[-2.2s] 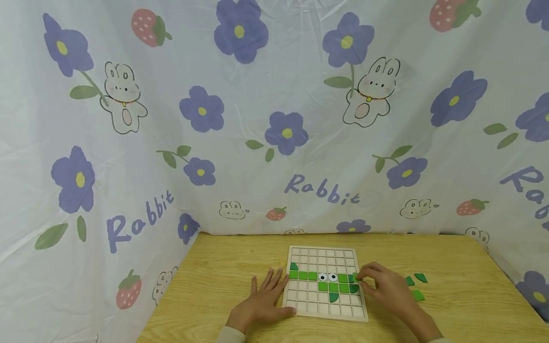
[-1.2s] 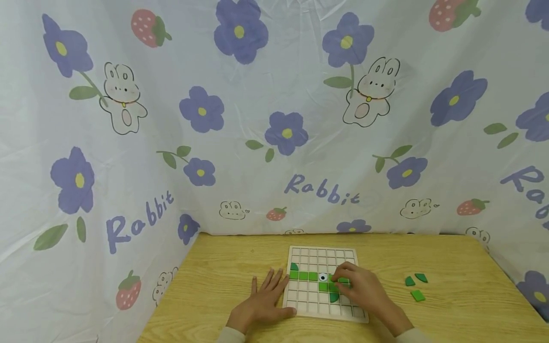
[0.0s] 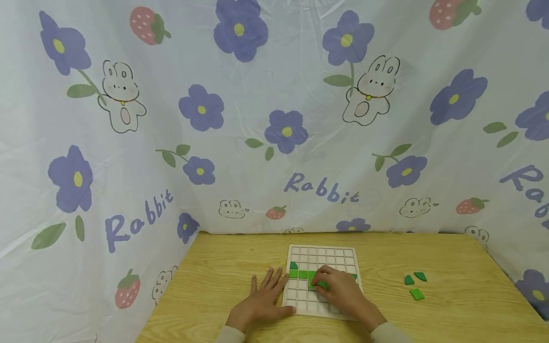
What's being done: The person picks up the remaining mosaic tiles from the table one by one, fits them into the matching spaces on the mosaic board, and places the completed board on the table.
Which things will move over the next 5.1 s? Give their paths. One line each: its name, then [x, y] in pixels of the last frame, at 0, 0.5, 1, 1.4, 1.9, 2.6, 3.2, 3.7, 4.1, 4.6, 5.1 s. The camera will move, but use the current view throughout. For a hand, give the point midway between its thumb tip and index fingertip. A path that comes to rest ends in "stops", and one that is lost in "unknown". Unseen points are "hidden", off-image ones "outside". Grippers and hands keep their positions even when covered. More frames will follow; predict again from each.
right hand: [305, 285] [304, 286] [304, 286] [305, 287] [309, 287] [337, 285] [366, 285] [389, 286] [401, 288] [406, 293] [404, 295]

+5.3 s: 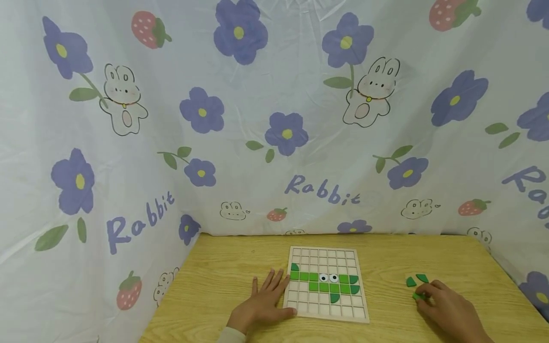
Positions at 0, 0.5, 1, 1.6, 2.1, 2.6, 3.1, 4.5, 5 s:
light green square tile: [418, 297] [417, 296] [414, 296] [403, 291] [387, 286] [365, 282] [343, 280] [305, 286] [304, 285]
right hand: [404, 297] [403, 295] [400, 295] [389, 290] [375, 286] [353, 281] [331, 280] [294, 285] [294, 287]

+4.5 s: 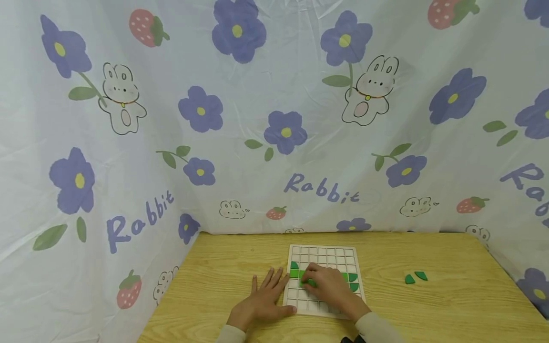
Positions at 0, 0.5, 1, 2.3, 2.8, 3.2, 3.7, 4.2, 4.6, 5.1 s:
dark green quarter-circle tile: [421, 275] [421, 275] [421, 275] [421, 275] [421, 275] [420, 274] [421, 274] [421, 275] [418, 276] [409, 273]
right hand: [294, 283] [293, 285] [295, 284] [368, 272] [405, 271] [409, 270] [409, 273] [409, 274] [407, 274] [398, 274]

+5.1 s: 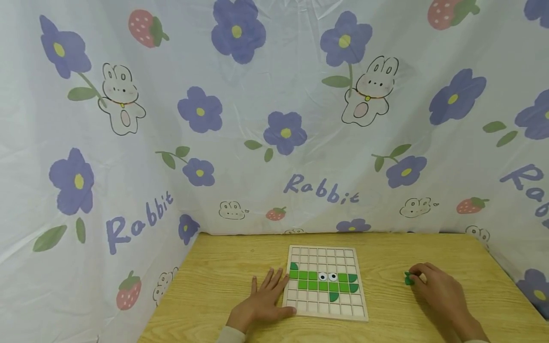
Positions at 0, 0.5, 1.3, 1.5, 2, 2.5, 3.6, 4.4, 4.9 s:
dark green quarter-circle tile: [409, 273] [395, 272] [364, 274] [356, 274] [337, 276] [322, 278] [298, 285] [292, 283] [293, 283]
right hand: [398, 274] [385, 273] [354, 272] [347, 273] [329, 275] [314, 278] [291, 282] [284, 279] [284, 281]

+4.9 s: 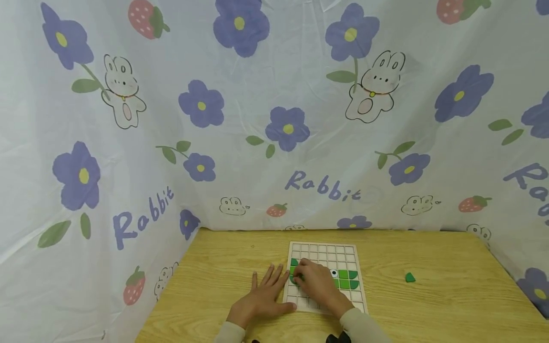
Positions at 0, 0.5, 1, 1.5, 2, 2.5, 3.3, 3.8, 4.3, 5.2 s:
right hand: [285, 277] [284, 278] [289, 275] [307, 270] [326, 270] [350, 269] [381, 271] [397, 270] stops

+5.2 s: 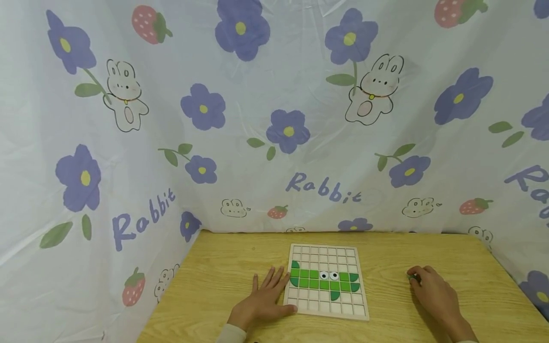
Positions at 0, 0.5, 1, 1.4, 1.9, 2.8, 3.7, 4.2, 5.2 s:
dark green quarter-circle tile: [413, 277] [410, 278] [400, 277] [387, 274] [370, 272] [337, 275] [314, 282] [305, 288] [303, 291]
right hand: [398, 274] [397, 275] [387, 274] [375, 272] [358, 270] [326, 271] [303, 281] [295, 284] [292, 288]

